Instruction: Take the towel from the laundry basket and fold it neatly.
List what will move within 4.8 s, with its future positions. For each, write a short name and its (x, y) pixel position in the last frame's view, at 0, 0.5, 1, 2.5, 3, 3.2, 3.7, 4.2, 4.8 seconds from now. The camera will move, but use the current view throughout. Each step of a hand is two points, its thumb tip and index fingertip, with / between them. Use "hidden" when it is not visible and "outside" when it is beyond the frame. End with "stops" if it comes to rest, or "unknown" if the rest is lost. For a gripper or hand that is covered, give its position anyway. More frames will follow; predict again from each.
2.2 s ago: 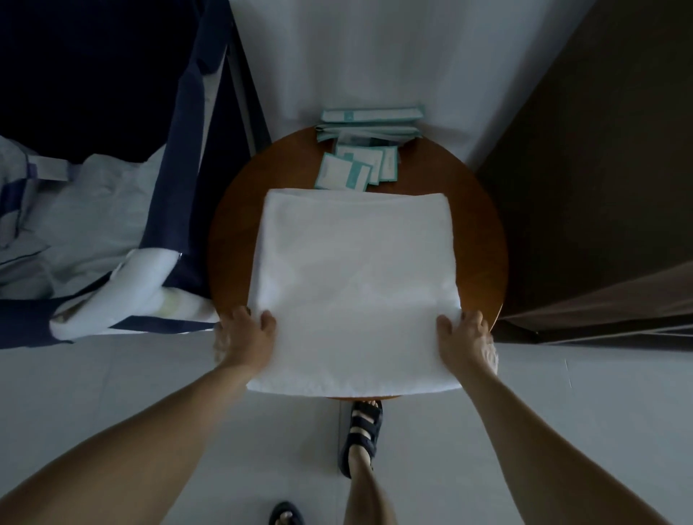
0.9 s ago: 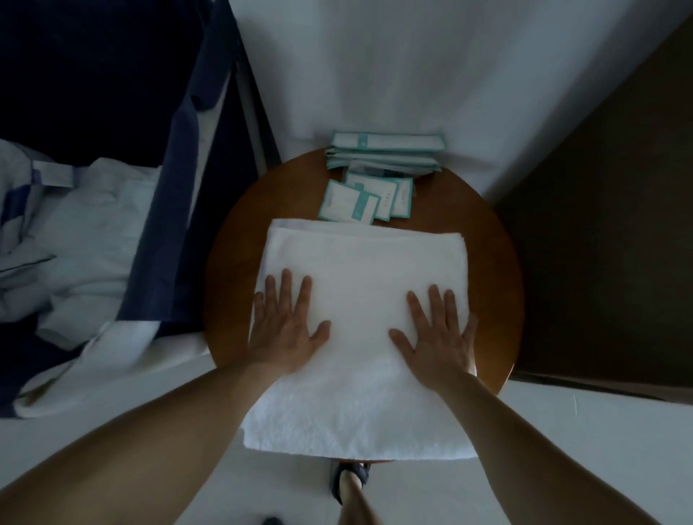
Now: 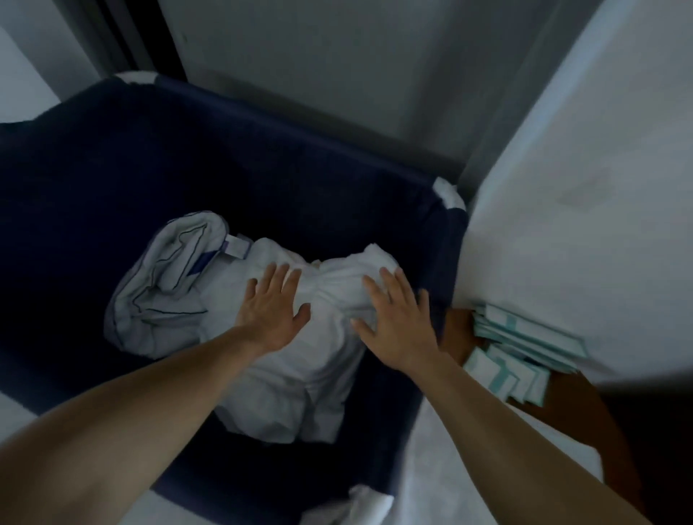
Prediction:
white towel: (346, 298) (346, 298) (352, 284) outside outside outside outside outside outside
left hand: (308, 300)/(293, 264) (270, 317)/(264, 290) (303, 331)/(303, 269) unknown
right hand: (351, 317)/(367, 274) (302, 369)/(320, 314) (329, 308)/(331, 307) unknown

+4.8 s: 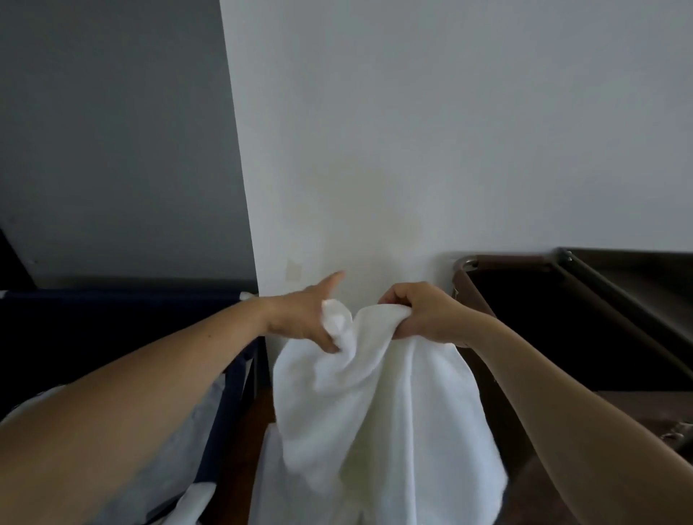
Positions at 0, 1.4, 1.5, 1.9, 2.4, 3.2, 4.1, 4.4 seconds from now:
white towel: (384, 422) (352, 386) (362, 392) (382, 407) (374, 409) (363, 397) stops
left hand: (339, 354)/(345, 278) (336, 266)/(347, 272) (325, 292)/(328, 296) (375, 316)/(378, 317) (350, 344)/(348, 336) (394, 303)/(388, 296) (376, 280)/(386, 294) (351, 285)/(361, 297)
right hand: (387, 337)/(380, 314) (411, 339)/(418, 331) (415, 314)/(431, 312) (402, 332)/(408, 316) (423, 319)/(439, 309) (398, 295)/(401, 261) (389, 292)/(395, 292) (391, 294)/(394, 303)

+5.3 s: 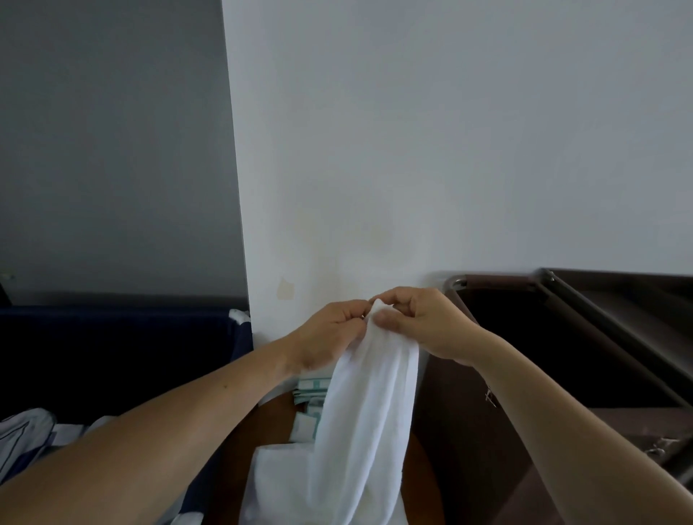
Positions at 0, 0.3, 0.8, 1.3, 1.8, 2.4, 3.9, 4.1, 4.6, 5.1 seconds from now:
white towel: (364, 422) (371, 420) (348, 401) (342, 407) (346, 416) (345, 415) (375, 327) (377, 333) (379, 341) (379, 345)
left hand: (363, 325)/(382, 330) (376, 323)/(380, 319) (379, 286)/(373, 267) (362, 278)/(370, 271) (371, 285)/(368, 284) (363, 296)/(360, 286) (340, 250)/(339, 267) (332, 276)/(338, 287) (329, 304)/(326, 304) (317, 299)/(321, 308)
right hand: (372, 313)/(367, 308) (383, 298)/(390, 301) (387, 257)/(382, 263) (377, 272)/(363, 270) (377, 278)/(372, 296) (371, 278)/(376, 301) (471, 98)/(470, 126) (461, 111)/(461, 134) (464, 118)/(469, 146) (486, 123)/(500, 152)

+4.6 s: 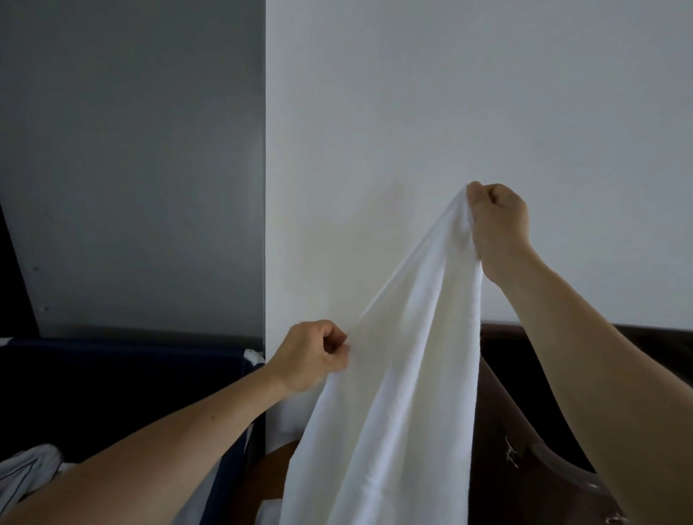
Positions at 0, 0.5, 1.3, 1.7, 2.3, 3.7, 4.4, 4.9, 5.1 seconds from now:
white towel: (398, 390) (398, 394) (392, 414) (371, 438) (413, 402) (411, 412) (392, 432) (392, 442) (394, 442)
left hand: (350, 350)/(347, 351) (338, 344)/(342, 354) (334, 304)/(339, 325) (401, 293)/(393, 315) (358, 331)/(351, 350) (354, 324)/(345, 340) (387, 297)/(386, 328) (398, 326)/(420, 337) (400, 337)/(408, 329)
right hand: (476, 186)/(481, 210) (496, 190)/(510, 217) (502, 224)/(500, 248) (412, 302)/(417, 323) (472, 233)/(478, 255) (452, 273)/(460, 295) (417, 297)/(417, 305) (402, 328)/(390, 338) (405, 329)/(395, 332)

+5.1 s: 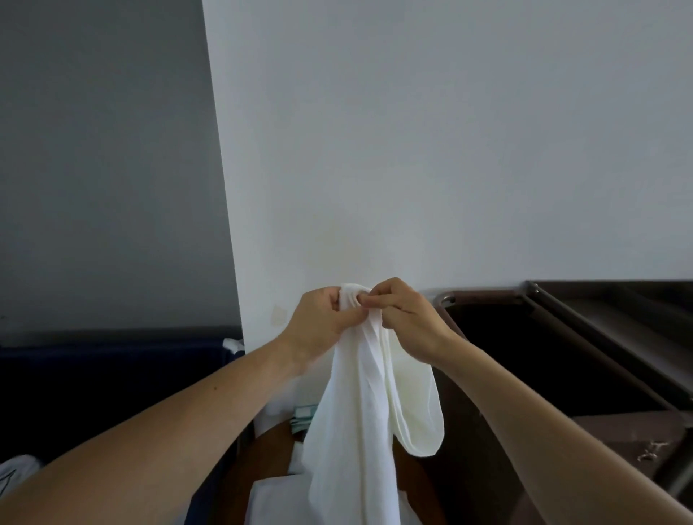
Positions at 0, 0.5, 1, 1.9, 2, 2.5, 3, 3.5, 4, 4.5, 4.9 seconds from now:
white towel: (365, 411) (365, 406) (354, 377) (345, 323) (347, 318) (341, 319) (337, 318) (334, 267) (339, 349) outside outside
left hand: (365, 310)/(373, 301) (350, 293)/(349, 306) (318, 233)/(316, 238) (218, 187)/(227, 189) (222, 189)/(231, 189) (220, 167)/(230, 168) (213, 171)/(226, 176) (206, 120)/(213, 129) (179, 249)/(187, 251) outside outside
right hand: (370, 302)/(362, 306) (386, 323)/(375, 305) (392, 399)/(398, 384) (428, 199)/(440, 168) (438, 184)/(446, 177) (447, 160)/(455, 164) (438, 164)/(446, 169) (434, 131)/(443, 140) (438, 239)/(447, 240) outside (431, 498)/(446, 508)

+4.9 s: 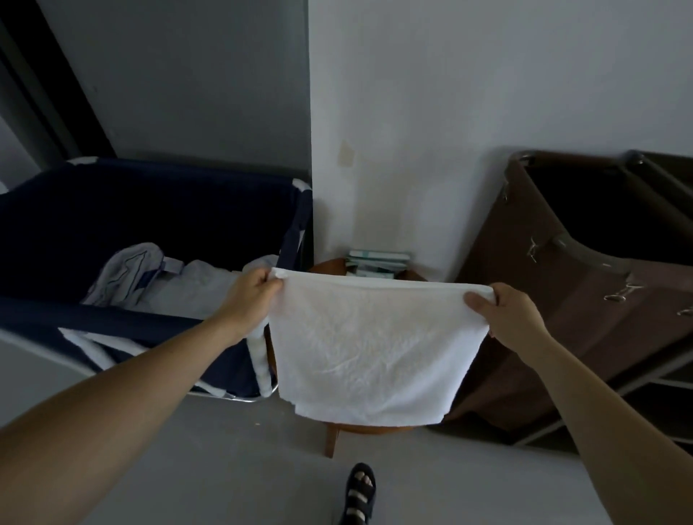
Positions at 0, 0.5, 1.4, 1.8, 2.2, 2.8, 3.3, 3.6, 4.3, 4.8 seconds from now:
left hand: (278, 278)/(276, 294) (316, 295)/(318, 299) (321, 293)/(315, 296) (317, 326)/(306, 331) (305, 357)/(293, 361) (305, 370)/(293, 376) (308, 370)/(300, 380) (314, 363)/(307, 371) (311, 393)/(306, 392) (317, 364)/(296, 366)
right hand: (467, 293)/(477, 303) (421, 310)/(424, 316) (423, 307)/(429, 314) (421, 328)/(428, 340) (428, 378)/(432, 387) (430, 391)/(430, 401) (420, 383)/(429, 394) (416, 361)/(420, 363) (433, 398)/(435, 403) (418, 374)/(430, 383)

